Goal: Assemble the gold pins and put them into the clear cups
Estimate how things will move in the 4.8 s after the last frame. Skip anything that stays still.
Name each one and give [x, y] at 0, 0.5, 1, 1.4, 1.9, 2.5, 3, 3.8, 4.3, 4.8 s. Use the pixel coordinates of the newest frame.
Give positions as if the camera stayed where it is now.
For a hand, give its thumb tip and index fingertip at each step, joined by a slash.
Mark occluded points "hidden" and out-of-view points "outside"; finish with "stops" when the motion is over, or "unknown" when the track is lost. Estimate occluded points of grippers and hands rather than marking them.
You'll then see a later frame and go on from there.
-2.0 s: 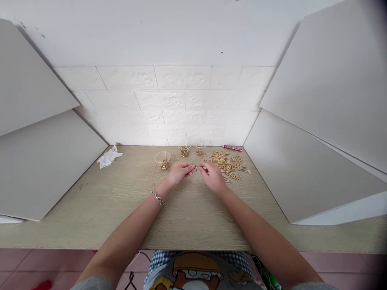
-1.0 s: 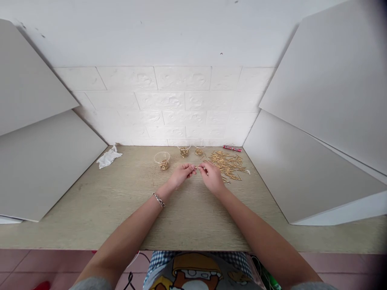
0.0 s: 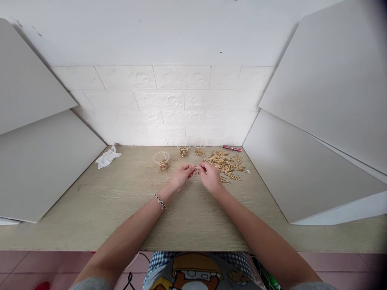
left hand: [197, 165]/[195, 172] [197, 166]/[195, 172] [197, 166]/[196, 173] [197, 164]/[196, 172] [196, 165]/[196, 171] [197, 173]/[195, 176] [167, 156]/[166, 159] [170, 163]/[165, 167] [172, 160]/[168, 167] [176, 154]/[174, 153]
right hand: [199, 167]/[197, 170] [199, 167]/[198, 170] [199, 168]/[197, 171] [198, 167]/[196, 168] [198, 168]/[195, 169] [197, 169]/[198, 177] [199, 173]/[199, 177] [199, 175]/[198, 178] [222, 159]/[219, 162] [219, 161]/[215, 157]

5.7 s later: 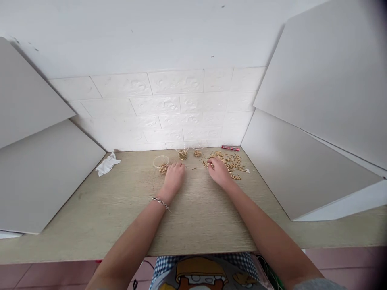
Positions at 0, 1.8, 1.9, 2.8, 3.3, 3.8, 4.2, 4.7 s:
gold pin: hidden hidden hidden [184, 165] [188, 168] [191, 169] [192, 169] [195, 169]
left hand: [183, 169]/[183, 170] [178, 173]/[180, 175] [178, 174]/[180, 175] [184, 162]/[185, 165] [192, 167]/[191, 169] [194, 168]/[193, 170] [194, 169]/[192, 171] [198, 171]/[197, 173]
right hand: [210, 165]/[206, 164] [183, 158]/[184, 160] [182, 157]/[184, 160] [188, 171]/[179, 172] [192, 176]/[184, 174] [193, 173]/[192, 172] [193, 172]/[192, 174] [195, 168]/[196, 170]

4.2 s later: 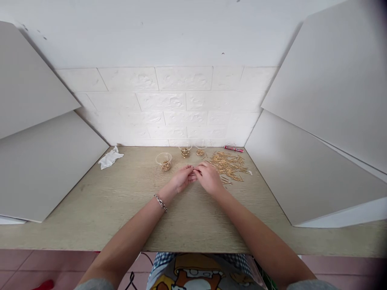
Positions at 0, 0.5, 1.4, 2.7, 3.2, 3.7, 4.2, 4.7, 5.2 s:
left hand: [196, 168]/[195, 169] [201, 170]/[199, 172] [198, 175]/[200, 176] [198, 167]/[198, 170] stops

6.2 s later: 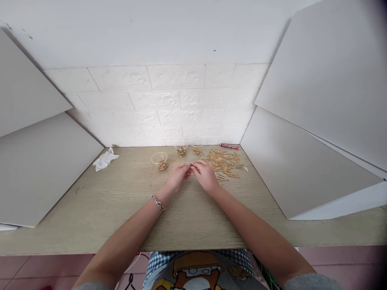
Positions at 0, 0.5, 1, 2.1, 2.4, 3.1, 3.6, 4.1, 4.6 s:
left hand: [193, 164]/[194, 168] [189, 161]/[194, 170] [187, 162]/[190, 169] [190, 169]/[191, 160] [189, 168]/[193, 167] [186, 162]/[186, 161] [191, 164]/[194, 167] [193, 164]/[193, 168] [196, 167]/[197, 171]
right hand: [192, 167]/[188, 165] [196, 166]/[194, 169] [196, 168]/[196, 172] [193, 156]/[192, 152] [192, 153]/[193, 148] [192, 146]/[197, 149] [200, 158]/[195, 158] [196, 164]/[192, 162] [195, 170]/[192, 167]

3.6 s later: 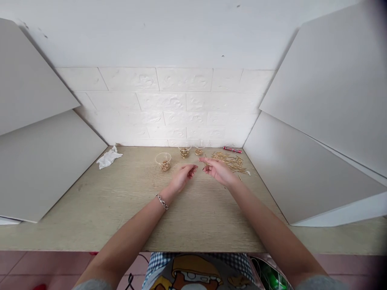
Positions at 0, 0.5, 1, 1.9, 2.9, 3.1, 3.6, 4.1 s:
right hand: [204, 159]/[199, 160] [200, 166]/[195, 163] [199, 171]/[195, 169] stops

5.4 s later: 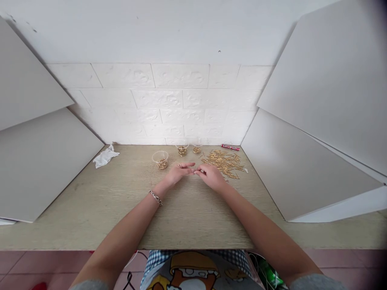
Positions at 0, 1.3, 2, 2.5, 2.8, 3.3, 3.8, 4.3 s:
left hand: [195, 171]/[195, 164] [194, 166]/[194, 165] [196, 169]/[195, 166] [196, 170]/[192, 170] [196, 170]/[190, 171] stops

